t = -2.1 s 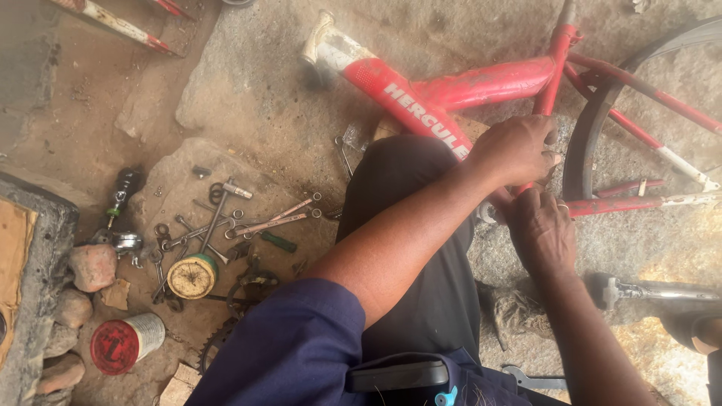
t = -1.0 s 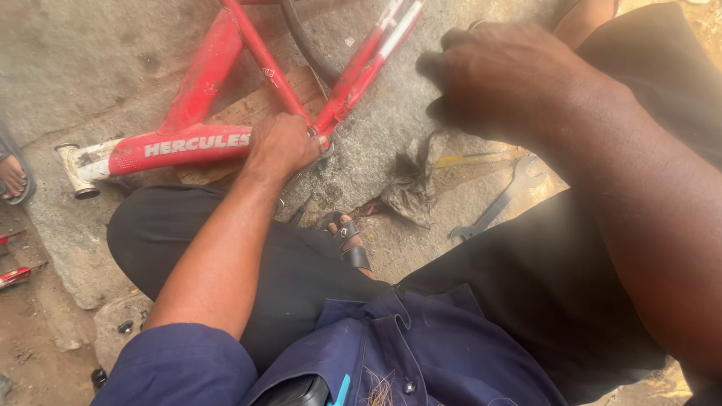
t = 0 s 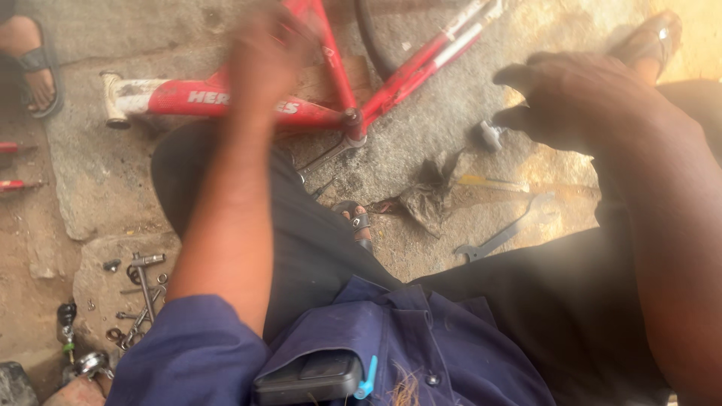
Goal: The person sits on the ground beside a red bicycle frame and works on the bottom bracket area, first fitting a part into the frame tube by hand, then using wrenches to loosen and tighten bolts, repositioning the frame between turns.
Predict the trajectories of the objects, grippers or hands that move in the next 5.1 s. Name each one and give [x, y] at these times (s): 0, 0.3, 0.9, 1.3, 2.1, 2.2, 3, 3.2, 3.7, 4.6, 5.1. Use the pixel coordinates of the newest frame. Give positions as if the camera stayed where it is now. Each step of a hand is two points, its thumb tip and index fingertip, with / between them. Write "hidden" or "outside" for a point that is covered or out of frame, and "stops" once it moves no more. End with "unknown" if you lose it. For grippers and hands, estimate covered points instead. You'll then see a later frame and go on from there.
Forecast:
red Hercules bicycle frame: [335, 68] [335, 68] [335, 68] [335, 68] [330, 56] [328, 54] [327, 59] [327, 59] [327, 59] [340, 57] [333, 57]
long metal slip-joint pliers: hidden hidden hidden hidden [363, 92] [361, 81] [382, 130] [391, 169] [385, 167] [393, 146] [398, 153]
left hand: [309, 44]/[284, 37] [206, 118]/[199, 127] [227, 159]/[219, 163] unknown
right hand: [496, 119]/[498, 73] [510, 139]/[511, 116] [456, 126]/[459, 92] [324, 112]/[325, 42] [370, 106]/[387, 111] [371, 103]/[384, 104] [389, 142]/[396, 158] [395, 187]/[395, 176] [386, 177]/[376, 177] [396, 147]/[386, 182] [392, 148]/[390, 187]

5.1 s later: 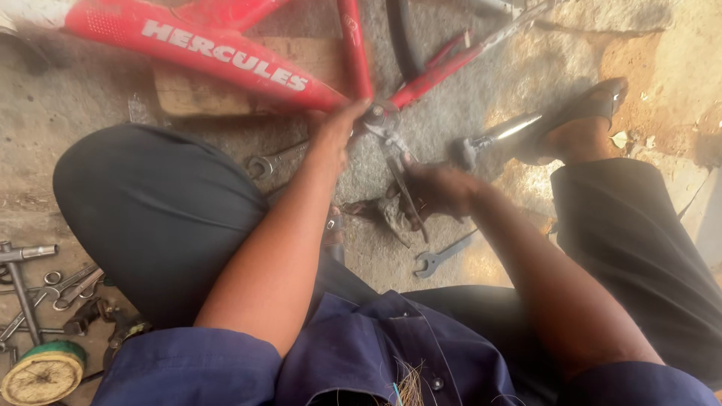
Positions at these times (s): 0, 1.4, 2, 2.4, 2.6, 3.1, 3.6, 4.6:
red Hercules bicycle frame: [355, 51] [351, 49] [346, 48] [347, 46] [346, 41] [345, 35] [347, 37] [343, 29]
long metal slip-joint pliers: [400, 169] [388, 172] [374, 168] [382, 173] [361, 172] [382, 167] [376, 166] [386, 160]
left hand: [366, 100]/[340, 97] [365, 98]/[344, 102] [339, 100]/[312, 106] [343, 93]/[311, 102] [343, 92]/[317, 97] [319, 66]/[280, 74] [324, 69]/[284, 77] [330, 75]/[291, 73]
right hand: [399, 166]/[382, 201] [396, 167]/[376, 208] [368, 167]/[362, 207] [391, 164]/[368, 202] [363, 164]/[344, 199] [376, 152]/[365, 196] [358, 161]/[352, 193] [369, 158]/[350, 182]

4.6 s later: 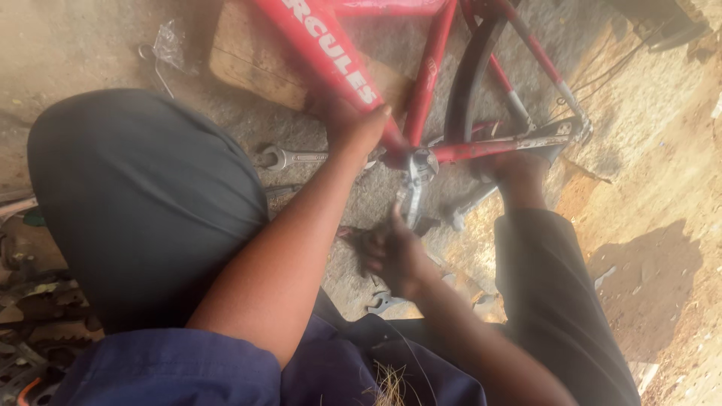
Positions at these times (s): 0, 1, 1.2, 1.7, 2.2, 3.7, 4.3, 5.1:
red Hercules bicycle frame: [426, 81] [427, 87] [425, 90] [425, 93] [422, 103] [420, 112] [419, 110] [426, 105]
long metal slip-joint pliers: [407, 209] [420, 206] [408, 207] [419, 208] [427, 211] [397, 220] [409, 222] [422, 220]
left hand: [384, 106]/[346, 83] [383, 107]/[360, 98] [384, 109]/[366, 107] [384, 110]/[352, 101] [383, 110]/[339, 91] [367, 130]/[363, 132] [377, 165]/[381, 159] [412, 82]/[398, 81]
right hand: [391, 199]/[366, 214] [418, 207]/[393, 240] [393, 196]/[380, 231] [403, 208]/[399, 247] [413, 213]/[411, 249] [393, 224]/[365, 245] [412, 236]/[380, 253] [425, 228]/[409, 269]

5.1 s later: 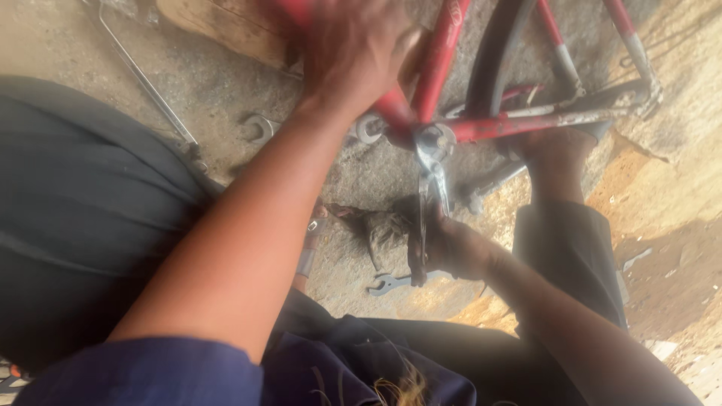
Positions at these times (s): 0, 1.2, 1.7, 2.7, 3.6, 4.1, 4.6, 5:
red Hercules bicycle frame: [441, 59] [440, 61] [449, 80] stops
long metal slip-joint pliers: [432, 197] [390, 201] [425, 204] [393, 211] [411, 207] [402, 199] [361, 189] [411, 195]
left hand: [426, 26]/[409, 23] [425, 39]/[401, 40] [449, 178]/[430, 193] [441, 192]/[417, 204] [444, 179]/[433, 191] [436, 172]/[419, 192] [402, 183]/[386, 193] [440, 146]/[431, 181]
right hand: [435, 206]/[413, 251] [382, 193]/[336, 225] [441, 217]/[401, 250] [360, 244]/[351, 256] [395, 255]/[396, 257] [371, 234]/[363, 229] [324, 219]/[309, 220] [401, 238]/[386, 224]

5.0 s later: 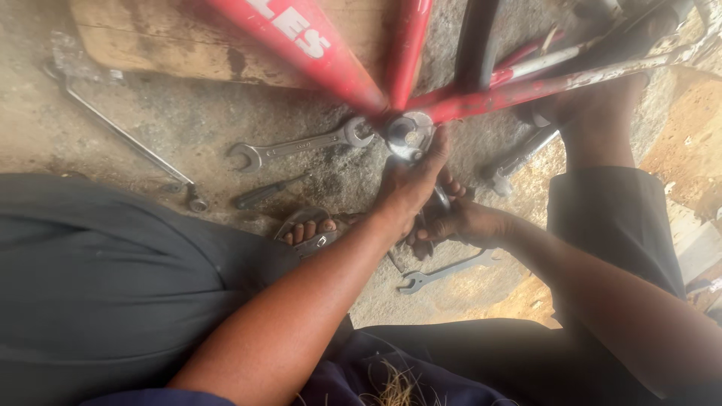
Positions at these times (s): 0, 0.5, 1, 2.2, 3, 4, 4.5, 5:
long metal slip-joint pliers: [426, 186] [422, 188] [380, 205] [429, 202] [418, 206] [426, 199] [384, 203] [412, 208]
left hand: [446, 130]/[445, 168] [458, 152]/[442, 177] [427, 176]/[406, 190] [459, 159]/[448, 182] [447, 159]/[437, 193] [449, 156]/[442, 173] [430, 172]/[416, 189] [446, 172]/[430, 193]
right hand: [425, 233]/[408, 218] [415, 235]/[415, 231] [346, 234]/[343, 230] [422, 252]/[427, 251] [406, 250]/[395, 238] [418, 248]/[419, 249] [359, 236]/[343, 234] [390, 251]/[386, 242]

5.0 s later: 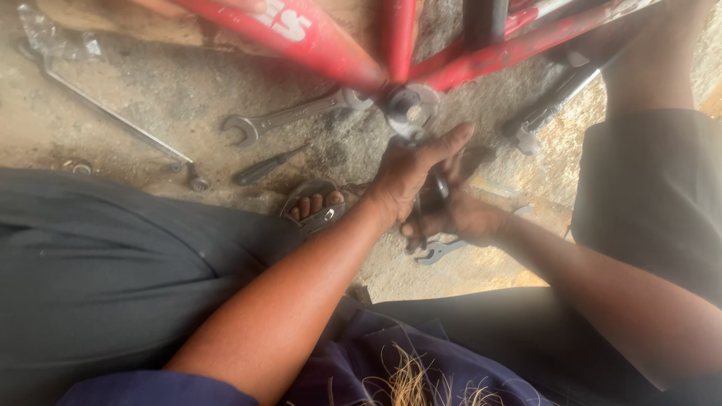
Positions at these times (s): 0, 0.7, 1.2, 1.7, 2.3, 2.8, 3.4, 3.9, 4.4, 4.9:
red Hercules bicycle frame: [400, 36] [400, 36] [400, 36] [400, 36] [400, 36] outside outside outside outside outside
long metal slip-joint pliers: [426, 175] [400, 178] [365, 184] [422, 180] [410, 191] [320, 55] outside outside outside [337, 1]
left hand: [461, 131]/[444, 156] [444, 146]/[422, 165] [421, 161]/[408, 166] [452, 139]/[439, 154] [465, 169]/[449, 166] outside outside outside outside outside
right hand: [405, 222]/[401, 213] [369, 224]/[359, 213] [323, 207]/[326, 208] [404, 237]/[398, 229] [442, 217]/[434, 201] [413, 83]/[433, 90] [405, 91]/[428, 73] [428, 85]/[409, 18] [425, 79]/[415, 17] [424, 78]/[408, 16]

